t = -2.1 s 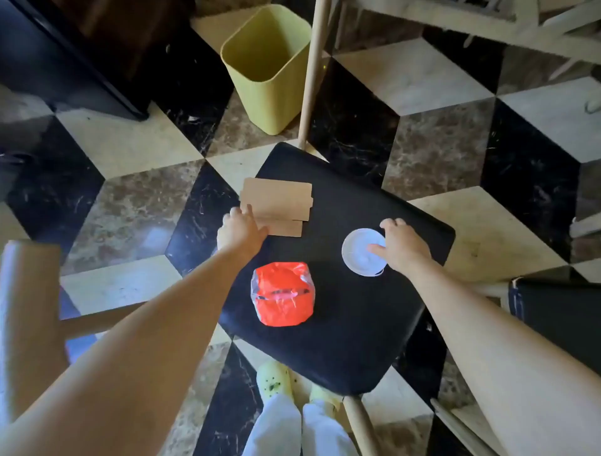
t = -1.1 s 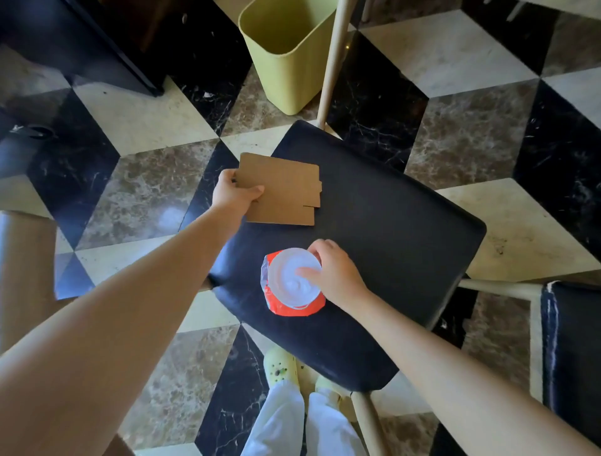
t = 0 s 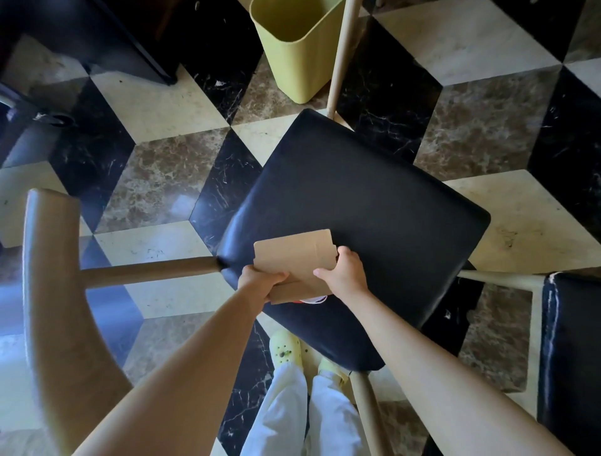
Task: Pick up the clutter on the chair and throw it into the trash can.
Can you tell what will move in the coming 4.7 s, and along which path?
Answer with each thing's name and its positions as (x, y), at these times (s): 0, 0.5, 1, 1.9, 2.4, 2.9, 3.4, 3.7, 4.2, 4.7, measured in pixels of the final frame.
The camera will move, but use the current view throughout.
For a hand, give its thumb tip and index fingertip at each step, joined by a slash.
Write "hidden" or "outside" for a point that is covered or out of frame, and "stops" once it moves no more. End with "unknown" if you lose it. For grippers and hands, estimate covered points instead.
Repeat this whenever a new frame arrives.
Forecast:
brown cardboard piece: (295, 265) (287, 231) outside outside outside outside outside outside outside hidden
white plastic cup lid: (314, 300) (305, 274) (111, 108) outside outside outside outside outside (292, 5) hidden
red plastic wrapper: (300, 301) (297, 273) (174, 130) outside (62, 86) outside outside (285, 7) (298, 67) (300, 64)
left hand: (289, 271)/(267, 271) (277, 238)/(273, 229) (31, 24)/(55, 25) outside outside outside outside outside outside outside
right hand: (315, 269)/(333, 255) (308, 238)/(320, 220) (92, 10)/outside outside outside outside outside outside outside outside

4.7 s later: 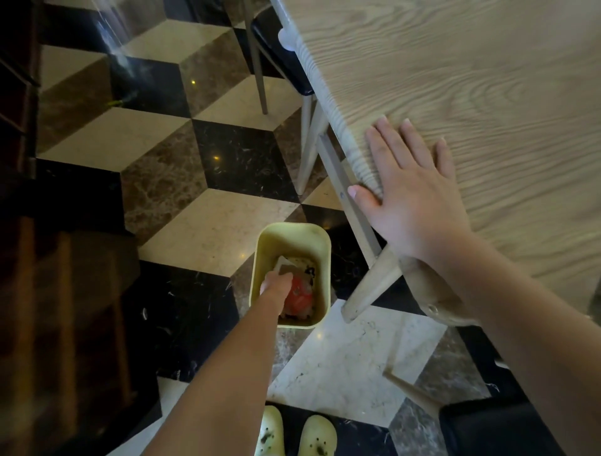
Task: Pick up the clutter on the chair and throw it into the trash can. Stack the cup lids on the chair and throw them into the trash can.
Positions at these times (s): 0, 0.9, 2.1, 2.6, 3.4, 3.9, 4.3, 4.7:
left hand: (288, 271)/(282, 273) (271, 338)/(256, 292) (140, 188)/(155, 192) (117, 89)/(132, 102) outside outside (285, 32)/(286, 30) (290, 39)/(289, 40)
right hand: (353, 181)/(374, 121) (309, 424)/(332, 284) (205, 220)/(237, 228) (182, 113)/(213, 118) outside/(251, 28) outside/(329, 17) (330, 38)/(346, 47) (334, 50)/(336, 55)

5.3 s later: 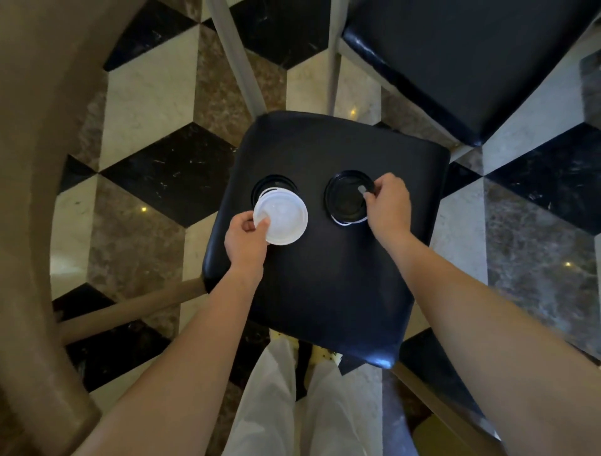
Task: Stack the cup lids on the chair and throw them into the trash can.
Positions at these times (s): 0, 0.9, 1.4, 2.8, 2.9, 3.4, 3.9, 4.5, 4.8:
white plastic cup lid: (281, 216) (273, 205) hidden hidden hidden hidden hidden hidden hidden
black plastic cup lid: (349, 196) (295, 196) (291, 207) outside outside outside outside outside outside
left hand: (263, 216)/(253, 211) (252, 192)/(258, 197) (280, 216)/(270, 203) outside outside outside outside outside outside
right hand: (368, 187)/(376, 186) (315, 189)/(318, 184) (296, 202)/(307, 195) outside outside outside outside outside outside

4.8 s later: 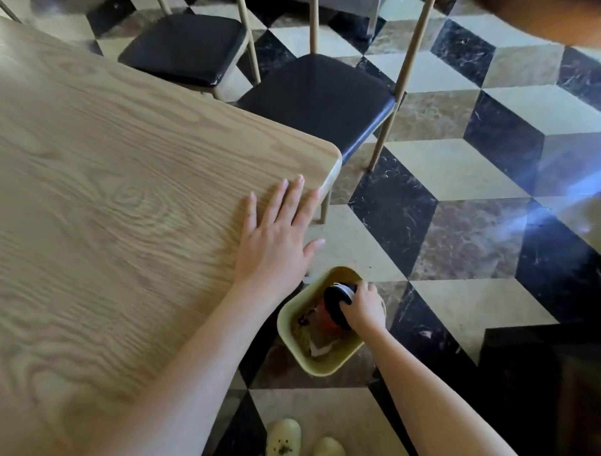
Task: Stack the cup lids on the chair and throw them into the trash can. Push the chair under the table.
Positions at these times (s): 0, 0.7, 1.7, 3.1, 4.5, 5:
black plastic cup lid: (340, 305) (326, 343) hidden hidden hidden hidden
left hand: (322, 234)/(314, 180) (318, 235)/(313, 179) (375, 295)/(350, 229) outside unknown
right hand: (342, 299)/(358, 286) (329, 326)/(347, 304) (421, 339)/(449, 281) outside unknown

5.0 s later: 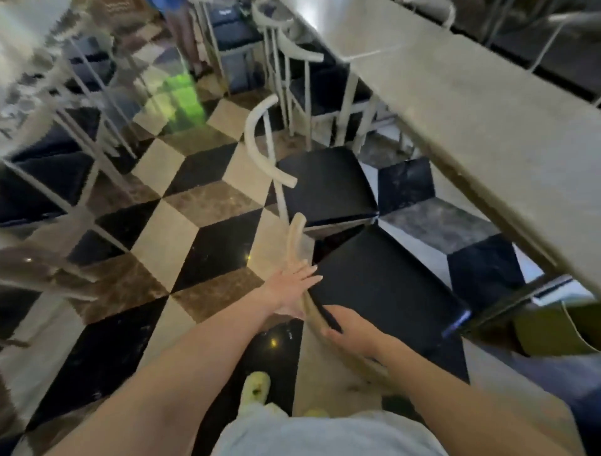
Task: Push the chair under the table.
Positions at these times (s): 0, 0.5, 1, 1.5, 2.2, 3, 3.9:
wooden chair with black seat: (380, 296) (377, 298) (376, 294) (377, 294) (387, 289) (428, 253) (452, 244)
left hand: (306, 313)/(320, 273) (303, 307)/(315, 303) (293, 288)/(306, 283) (296, 289)/(307, 279) (312, 280)/(325, 273) (368, 216)/(378, 212) (403, 195)/(411, 192)
right hand: (318, 326)/(319, 313) (312, 323)/(328, 334) (328, 342)/(340, 346) (343, 353)/(357, 350) (369, 345)/(380, 337) (414, 272)/(425, 269) (453, 240)/(463, 239)

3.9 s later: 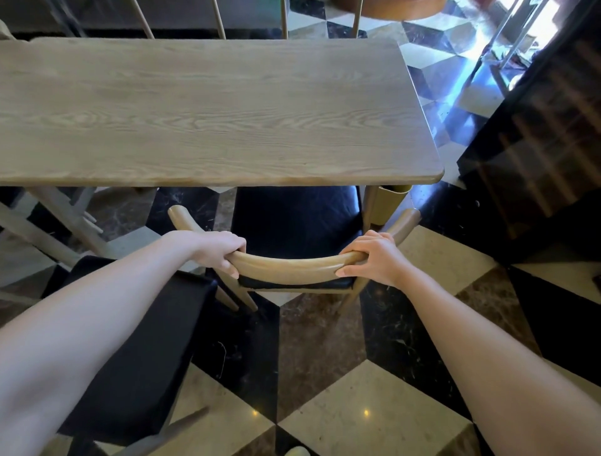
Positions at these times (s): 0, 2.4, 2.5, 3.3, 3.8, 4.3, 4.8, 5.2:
wooden chair with black seat: (127, 353) (127, 353) (127, 353) (115, 343) (111, 343) (116, 337) (120, 308) (130, 266)
left hand: (239, 273)/(241, 259) outside outside outside outside outside outside outside
right hand: (338, 265)/(338, 250) outside outside outside outside outside outside outside/(11, 335)

